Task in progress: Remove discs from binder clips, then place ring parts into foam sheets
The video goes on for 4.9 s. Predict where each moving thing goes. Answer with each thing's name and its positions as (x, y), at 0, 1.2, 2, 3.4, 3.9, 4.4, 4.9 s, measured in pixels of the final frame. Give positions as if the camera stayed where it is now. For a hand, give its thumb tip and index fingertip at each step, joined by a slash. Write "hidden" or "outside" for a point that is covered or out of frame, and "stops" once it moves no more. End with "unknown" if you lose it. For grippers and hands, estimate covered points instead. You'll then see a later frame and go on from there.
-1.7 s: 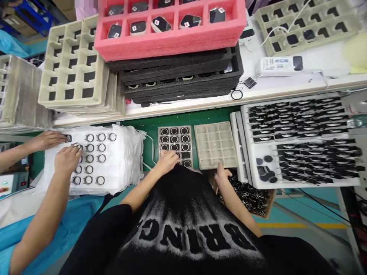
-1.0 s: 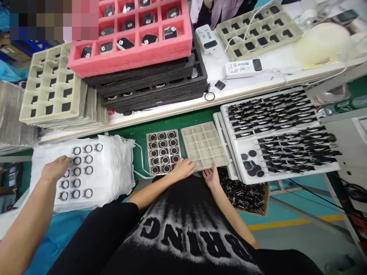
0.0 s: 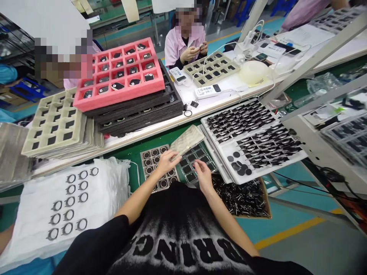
beige compartment tray: (187, 140) (189, 142) (188, 131) (162, 169) stops
clear tray with black pads: (197, 162) (198, 163) (195, 153) (179, 157) stops
left hand: (181, 157)/(179, 156) (186, 156)/(185, 159) (181, 139)/(179, 144) (153, 189)/(152, 184) (107, 215)/(109, 211) (83, 236)/(85, 237) (86, 194)/(90, 193)
right hand: (195, 162)/(196, 161) (200, 152)/(200, 153) (210, 162)/(211, 165) (180, 181)/(180, 173) (154, 182)/(154, 175) (89, 210)/(92, 206) (98, 179)/(100, 178)

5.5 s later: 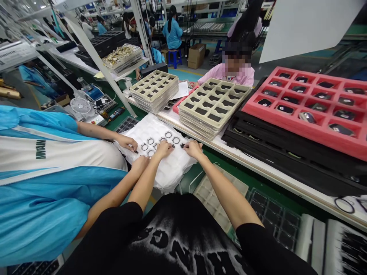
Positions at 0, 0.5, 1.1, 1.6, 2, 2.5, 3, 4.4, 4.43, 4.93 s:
black watch ring: (171, 145) (216, 170) stops
black watch ring: (184, 145) (226, 178) (231, 176) stops
black watch ring: hidden hidden hidden hidden hidden (164, 141) (164, 142) (210, 182) stops
black watch ring: hidden hidden hidden hidden hidden (176, 140) (169, 134) (222, 191) stops
left hand: (173, 147)/(172, 148) (216, 173)/(213, 173) (219, 174)/(216, 176) unknown
right hand: (184, 146)/(184, 148) (225, 181)/(222, 180) (232, 181)/(228, 181) (225, 190)/(223, 185) (216, 181)/(215, 174) (176, 145)/(176, 144) (170, 136)/(170, 137) (222, 197)/(218, 195) (222, 198)/(217, 196) (215, 206)/(212, 202)

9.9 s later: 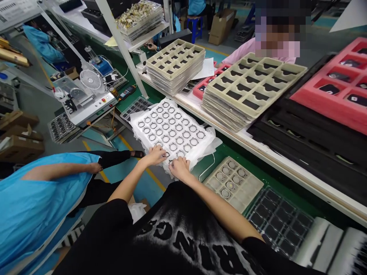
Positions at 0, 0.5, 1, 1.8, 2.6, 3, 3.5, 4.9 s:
black watch ring: (166, 154) (173, 148) (176, 145) (217, 181) stops
black watch ring: (171, 163) (179, 154) (180, 153) (222, 197) stops
left hand: (166, 157)/(164, 157) (172, 151)/(172, 150) (175, 147)/(175, 147) (217, 185)/(215, 185) (210, 193)/(208, 191) (209, 192)/(207, 191) (206, 178)/(207, 177) (183, 136)/(183, 134)
right hand: (170, 164)/(173, 165) (177, 156)/(178, 156) (178, 155)/(179, 157) (221, 201)/(218, 202) (230, 212)/(226, 211) (231, 215)/(227, 211) (220, 204)/(218, 203) (194, 142)/(192, 141)

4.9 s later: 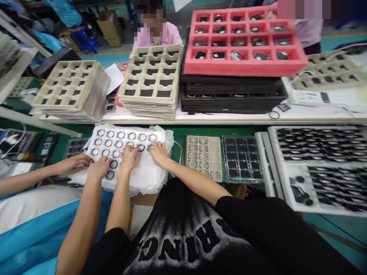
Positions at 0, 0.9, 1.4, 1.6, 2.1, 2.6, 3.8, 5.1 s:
clear tray with black pads: (241, 159) (241, 159) (241, 159) (241, 159) (241, 159) (241, 159) (233, 158) (206, 158)
black watch ring: (151, 147) (218, 164) (218, 165) (218, 165) (218, 165) hidden hidden hidden
black watch ring: (140, 147) (199, 152) (214, 156) (215, 156) (215, 157) hidden hidden hidden
left hand: (141, 153)/(141, 151) (201, 156)/(199, 158) (218, 159)/(217, 162) (216, 159)/(215, 160) (212, 145)/(210, 146) (215, 147)/(213, 141) (218, 156)/(209, 151) (193, 169)/(189, 161)
right hand: (153, 151)/(151, 151) (221, 168)/(218, 171) (232, 167)/(227, 166) (227, 155)/(223, 156) (220, 154)/(216, 149) (215, 159)/(216, 150) (223, 172)/(222, 161) (218, 174)/(223, 163)

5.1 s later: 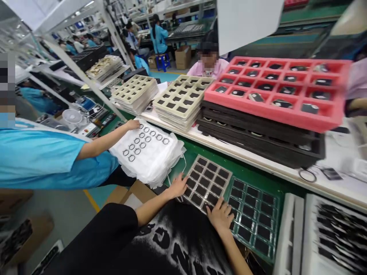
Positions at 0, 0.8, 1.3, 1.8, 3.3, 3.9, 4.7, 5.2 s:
black watch ring: hidden (132, 161) (139, 153) (139, 154) (202, 161) stops
black watch ring: (166, 141) (165, 143) (163, 140) (159, 138) (212, 166) stops
black watch ring: hidden hidden hidden hidden (215, 170) (209, 172) (203, 173) (203, 173)
left hand: (186, 185)/(188, 176) (132, 162)/(132, 162) (139, 156)/(140, 154) (138, 156)/(138, 157) (200, 164)/(200, 165) (195, 174)/(198, 169) (128, 142)/(134, 145) (119, 143)/(129, 148)
right hand: (211, 207)/(223, 199) (164, 147)/(166, 145) (161, 142)/(162, 142) (158, 141)/(158, 143) (213, 172)/(210, 172) (207, 181)/(208, 176) (157, 154)/(155, 151) (147, 142)/(148, 144)

